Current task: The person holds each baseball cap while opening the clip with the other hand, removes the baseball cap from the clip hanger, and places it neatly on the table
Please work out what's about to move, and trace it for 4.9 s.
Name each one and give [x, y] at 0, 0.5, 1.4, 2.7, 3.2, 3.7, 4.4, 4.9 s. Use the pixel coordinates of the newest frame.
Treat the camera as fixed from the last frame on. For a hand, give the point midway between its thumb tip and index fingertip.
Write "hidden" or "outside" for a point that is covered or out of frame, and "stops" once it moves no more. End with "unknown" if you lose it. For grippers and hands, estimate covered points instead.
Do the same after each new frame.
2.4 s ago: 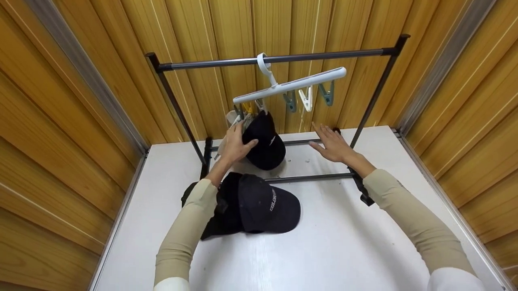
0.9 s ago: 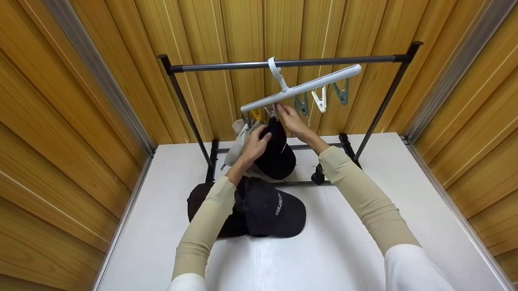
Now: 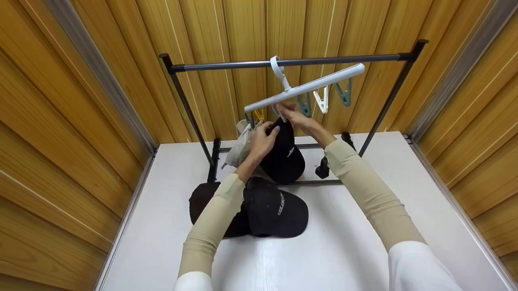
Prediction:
black baseball cap with white logo: [284, 154] [288, 162] [292, 167] [307, 194] [306, 198] [299, 203] [294, 208] [294, 207]
left hand: [283, 129] [289, 136] [295, 143] [313, 168] [310, 175] [302, 181] [280, 192] [276, 194]
right hand: [277, 107] [277, 106] [298, 115] [357, 132] [353, 141] [355, 147] [354, 153] [353, 155]

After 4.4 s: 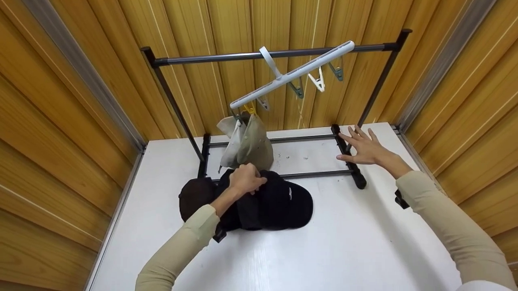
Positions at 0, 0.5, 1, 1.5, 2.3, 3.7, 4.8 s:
beige baseball cap: [256, 142] [256, 142] [256, 142] [258, 145] [269, 145] [274, 147] [276, 151]
white clip hanger with colored clips: [291, 77] [291, 77] [291, 77] [291, 77] [291, 77] [304, 78] [302, 78]
left hand: [266, 186] [263, 187] [254, 144] [258, 129] [267, 131] [277, 136] [282, 143]
right hand: [343, 147] [342, 150] [334, 147] [324, 145] [292, 123] [272, 112] [271, 113]

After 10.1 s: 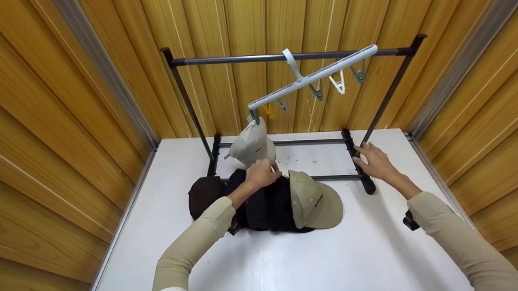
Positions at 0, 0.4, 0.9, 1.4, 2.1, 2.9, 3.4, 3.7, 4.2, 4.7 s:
white baseball cap: [253, 144] [253, 144] [253, 144] [253, 144] [260, 144] [261, 139] [258, 139] [260, 140] [262, 143] [264, 145]
left hand: [283, 176] [262, 161] [245, 149] [248, 139] [253, 135] [257, 133] [256, 135] [260, 133] [264, 133] [266, 136]
right hand: [360, 155] [352, 156] [342, 155] [322, 146] [285, 131] [266, 114] [259, 116] [261, 119] [263, 118] [259, 115]

